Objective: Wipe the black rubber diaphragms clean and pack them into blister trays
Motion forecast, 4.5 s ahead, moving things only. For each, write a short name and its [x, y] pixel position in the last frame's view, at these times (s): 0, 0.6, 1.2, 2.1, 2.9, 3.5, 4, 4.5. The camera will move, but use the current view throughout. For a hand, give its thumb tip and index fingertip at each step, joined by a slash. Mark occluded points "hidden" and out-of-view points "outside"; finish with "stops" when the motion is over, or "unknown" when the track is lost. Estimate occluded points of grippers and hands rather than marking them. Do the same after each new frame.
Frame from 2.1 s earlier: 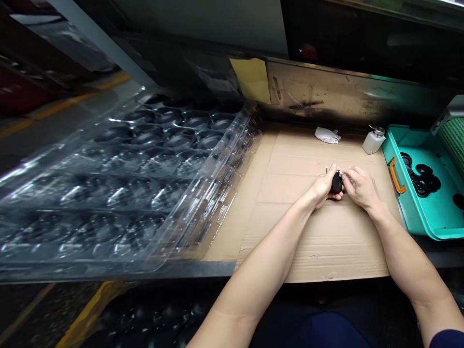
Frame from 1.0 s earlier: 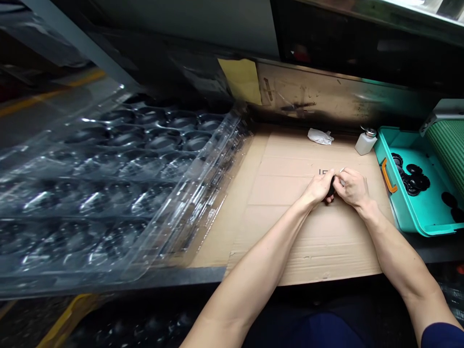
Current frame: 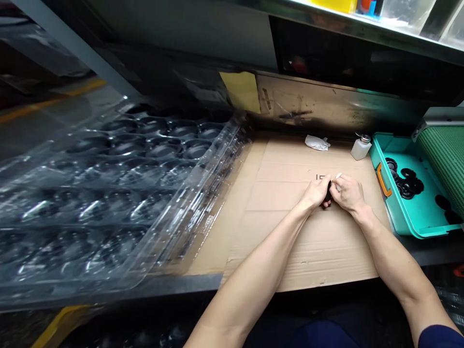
black rubber diaphragm: [328, 192] [317, 182] [328, 187] [331, 189] [329, 192] [330, 195] [331, 195] [315, 181]
small white wiping cloth: [337, 178] [350, 176] [337, 183] hidden [336, 175] [338, 176] [339, 177] [356, 175]
left hand: [330, 174]/[334, 189] [312, 172]/[327, 177] [324, 173]/[334, 185] [325, 172]/[335, 184] [326, 174]/[333, 190] [330, 176]/[334, 192] [330, 178]/[335, 194] [311, 173]/[326, 176]
right hand: [333, 182]/[332, 188] [347, 172]/[344, 174] [332, 180]/[330, 181] [373, 125]/[374, 126] [332, 184]/[331, 188] [334, 186]/[332, 190] [334, 186]/[331, 189] [352, 171]/[350, 172]

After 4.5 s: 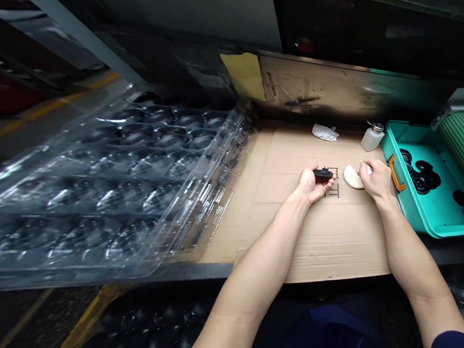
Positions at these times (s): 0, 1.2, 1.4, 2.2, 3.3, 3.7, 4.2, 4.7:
black rubber diaphragm: [323, 174] [333, 174] [333, 173] [341, 180] [299, 197] [290, 204] stops
black rubber diaphragm: hidden hidden hidden hidden hidden outside outside [381, 169]
small white wiping cloth: [368, 168] [381, 180] stops
left hand: [319, 165]/[334, 169] [353, 184]/[330, 147] [351, 182]/[332, 152] [355, 188]/[344, 160] [305, 209]/[298, 182] [303, 210]/[291, 184] outside [396, 169]/[384, 162]
right hand: [363, 164]/[360, 164] [345, 179]/[349, 169] [345, 179]/[350, 168] [346, 178]/[349, 170] [344, 177]/[349, 168] [343, 177]/[347, 173] unknown

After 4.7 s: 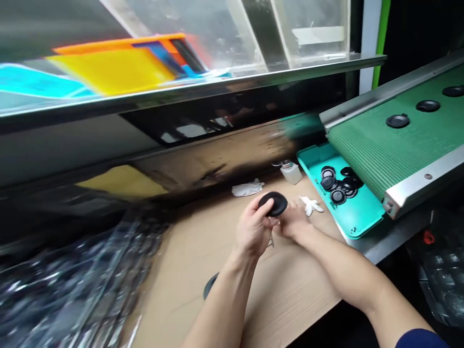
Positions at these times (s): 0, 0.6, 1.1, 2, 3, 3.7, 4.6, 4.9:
black rubber diaphragm: [273, 204] [242, 232] [246, 235] [247, 228] hidden [254, 226] [258, 229] [256, 233]
cream half-round sponge pad: hidden [215, 237] [210, 245] [231, 227] [229, 235] [233, 241] [238, 230] [238, 230]
left hand: [282, 198]/[279, 194] [236, 219]/[243, 219] [239, 218]/[253, 209] [241, 220]/[252, 213] [241, 220]/[249, 210] [242, 221]/[253, 211] [248, 219]/[260, 212] [249, 220]/[260, 212]

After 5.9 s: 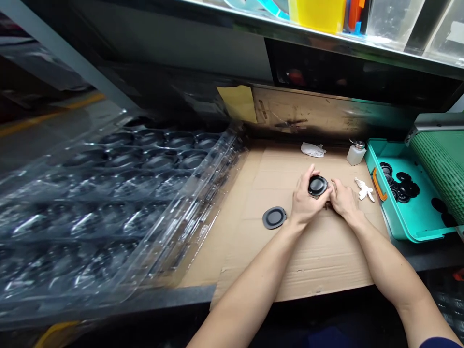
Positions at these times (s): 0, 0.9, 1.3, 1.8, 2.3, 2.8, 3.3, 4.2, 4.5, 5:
black rubber diaphragm: [317, 185] [317, 189] [314, 185] [315, 188] [318, 189] [325, 198] [326, 202] [326, 203] [325, 203] [313, 187]
cream half-round sponge pad: [322, 191] [332, 195] stops
small white wiping cloth: [365, 190] [369, 180] [347, 179] [339, 184] [337, 184] [326, 186] [327, 187] [327, 186] [327, 186] [342, 185]
left hand: [330, 189]/[313, 166] [311, 177]/[324, 183] [306, 177]/[322, 177] [305, 174]/[325, 184] [308, 172]/[326, 187] [325, 180]/[328, 202] [325, 183]/[326, 202] [328, 184]/[327, 202] [326, 183]/[327, 202] [303, 171]/[322, 187]
right hand: [330, 185]/[332, 181] [355, 181]/[356, 180] [343, 176]/[341, 178] [334, 181]/[331, 181] [333, 182]/[330, 182] [331, 190]/[329, 193] [330, 190]/[328, 193] [329, 190]/[329, 193] [330, 191]/[329, 194] [336, 181]/[334, 182]

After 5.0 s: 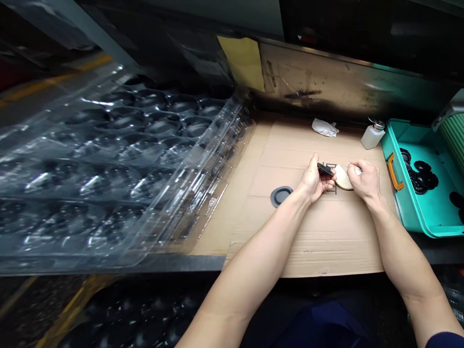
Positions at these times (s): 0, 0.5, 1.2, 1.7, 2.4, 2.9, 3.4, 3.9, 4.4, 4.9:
black rubber diaphragm: [325, 170] [329, 173] [305, 153] [306, 149] stops
black rubber diaphragm: hidden hidden outside outside [321, 157] [328, 169] [330, 169] [331, 167] [333, 167] hidden
cream half-round sponge pad: [343, 178] [343, 178] [343, 178] [343, 179] [342, 180] [334, 171] [340, 162] [340, 160] [343, 168] [338, 171]
small white wiping cloth: [357, 170] [368, 168] [368, 170] hidden hidden [373, 179] stops
left hand: [315, 151]/[334, 170] [330, 161]/[336, 162] [320, 144]/[316, 138] outside [317, 138]/[331, 150] [324, 159]/[335, 158] [326, 159]/[338, 157] [325, 157]/[336, 157] [328, 156]/[339, 154] [331, 157]/[341, 156]
right hand: [351, 165]/[347, 167] [365, 164]/[361, 164] [362, 168]/[358, 170] unknown

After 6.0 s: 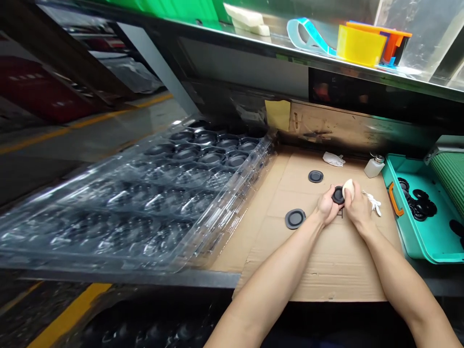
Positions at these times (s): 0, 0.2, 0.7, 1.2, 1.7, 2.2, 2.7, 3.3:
black rubber diaphragm: [339, 195] [336, 196] [333, 194] [338, 197] [325, 186] [325, 186] [328, 189] [340, 196]
cream half-round sponge pad: [349, 189] [343, 194] [344, 199] [346, 200] [350, 200] [350, 200] [348, 198] [355, 200]
small white wiping cloth: [373, 203] [373, 203] [373, 203] [373, 203] [370, 201] [366, 199] [367, 191] [368, 183]
left hand: [332, 186]/[343, 186] [333, 186]/[343, 185] [326, 184]/[338, 184] [333, 185]/[343, 187] [317, 178]/[328, 176] [314, 178]/[331, 178] [317, 177]/[329, 178] [336, 184]/[342, 186]
right hand: [346, 193]/[352, 184] [344, 195]/[349, 185] [342, 196]/[344, 194] [346, 199]/[346, 197] [360, 190]/[358, 191] [366, 200]/[366, 199] [353, 195]/[357, 189] [370, 186]/[369, 183]

